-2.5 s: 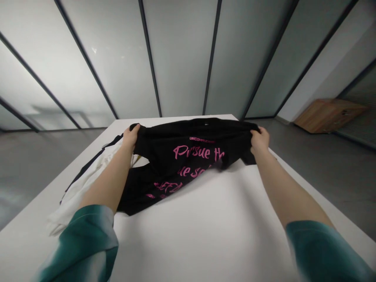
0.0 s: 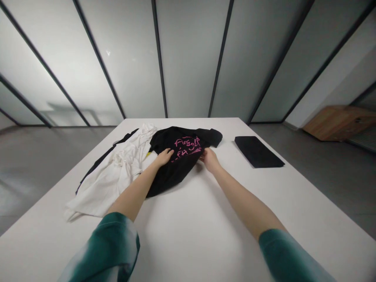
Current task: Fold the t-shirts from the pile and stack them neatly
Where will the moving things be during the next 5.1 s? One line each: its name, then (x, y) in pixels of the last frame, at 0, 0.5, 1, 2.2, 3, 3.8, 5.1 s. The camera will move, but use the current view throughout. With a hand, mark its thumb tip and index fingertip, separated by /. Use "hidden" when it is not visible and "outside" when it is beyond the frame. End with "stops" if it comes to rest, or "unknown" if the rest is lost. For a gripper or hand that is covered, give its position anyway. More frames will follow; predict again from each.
black t-shirt with pink lettering: (179, 155) (192, 158) (191, 155) (187, 155) (195, 164) (195, 172) (195, 176)
left hand: (174, 152)/(171, 150) (174, 156)/(170, 158) (170, 167)/(170, 165) (147, 163)/(151, 160) (145, 172)/(142, 175) (161, 175)/(159, 174) (174, 154)/(171, 152)
right hand: (203, 149)/(201, 150) (243, 154)/(243, 154) (225, 160)/(224, 164) (220, 158)/(220, 160) (261, 183)/(260, 186) (240, 171)/(236, 169) (213, 143)/(213, 143)

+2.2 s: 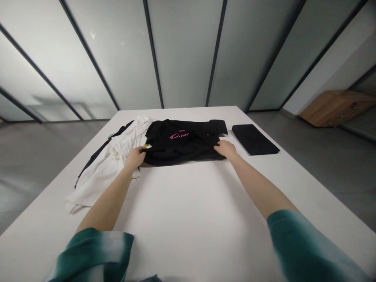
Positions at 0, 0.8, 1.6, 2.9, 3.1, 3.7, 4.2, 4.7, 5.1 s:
black t-shirt with pink lettering: (184, 144) (192, 153) (192, 161) (193, 165) (193, 164) (192, 163) (192, 164) (193, 169) (194, 170)
left hand: (144, 154)/(148, 151) (142, 162)/(140, 165) (159, 165)/(157, 164) (171, 144)/(168, 142) (171, 144)/(169, 142) (174, 145)/(169, 140) (172, 149)/(166, 141) (171, 157)/(162, 154) (177, 149)/(170, 141)
right hand: (216, 146)/(216, 148) (256, 168)/(254, 170) (236, 157)/(232, 156) (210, 132)/(209, 132) (220, 106)/(221, 108) (218, 148)/(220, 143) (222, 150)/(223, 151) (230, 156)/(233, 158) (226, 147)/(224, 143)

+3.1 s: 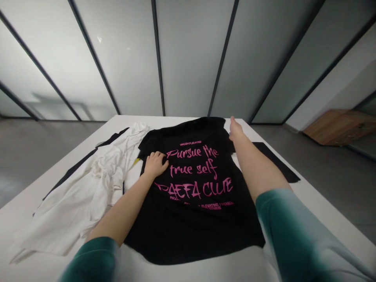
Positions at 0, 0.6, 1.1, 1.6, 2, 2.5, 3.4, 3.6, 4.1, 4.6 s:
black t-shirt with pink lettering: (193, 186) (192, 185) (192, 186) (193, 195) (193, 193) (192, 195) (193, 194) (194, 195) (192, 196) (193, 200)
left hand: (168, 161)/(166, 157) (171, 161)/(167, 154) (169, 166)/(163, 156) (167, 180)/(156, 172) (175, 167)/(168, 156) unknown
right hand: (227, 119)/(227, 122) (224, 169)/(226, 162) (228, 173)/(230, 173) (240, 183)/(242, 185) (233, 169)/(230, 163) (258, 152)/(259, 152) (276, 151)/(273, 151) (270, 148)/(274, 144) (225, 149)/(223, 145) (225, 144)/(225, 143)

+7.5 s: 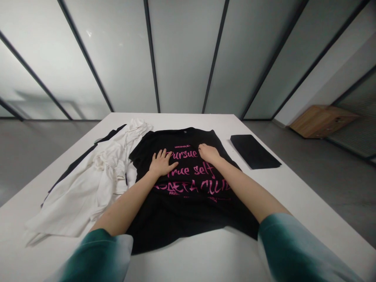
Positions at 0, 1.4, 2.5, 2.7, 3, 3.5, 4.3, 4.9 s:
right hand: (199, 149)/(198, 150) (209, 133)/(207, 131) (209, 150)/(212, 142) (207, 159)/(210, 151) (207, 159)/(210, 151) unknown

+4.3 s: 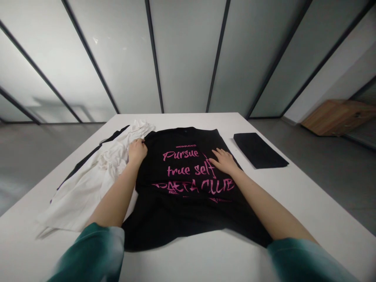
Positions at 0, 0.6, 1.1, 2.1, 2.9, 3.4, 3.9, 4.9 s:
left hand: (144, 144)/(145, 142) (157, 147)/(160, 149) (164, 145)/(161, 145) (139, 142)/(128, 143) (128, 138)/(125, 136) (117, 129)/(114, 129) (168, 136)/(170, 138) (146, 158)/(146, 155)

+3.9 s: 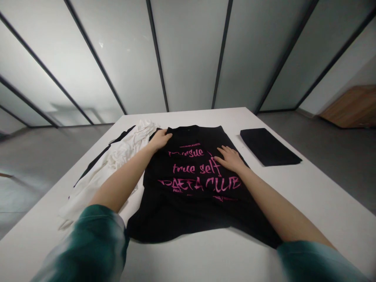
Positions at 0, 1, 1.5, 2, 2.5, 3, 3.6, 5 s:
left hand: (172, 135)/(174, 137) (151, 157)/(152, 154) (161, 139)/(163, 135) (161, 136)/(158, 133) (163, 140)/(158, 137) (170, 154)/(161, 148) (171, 148)/(163, 142) (151, 207)/(146, 203)
right hand: (214, 157)/(217, 148) (215, 157)/(217, 148) (214, 157)/(217, 148) (214, 157)/(217, 149) (214, 157)/(217, 149) (213, 156)/(217, 148) (212, 150)/(217, 143) (261, 215)/(264, 218)

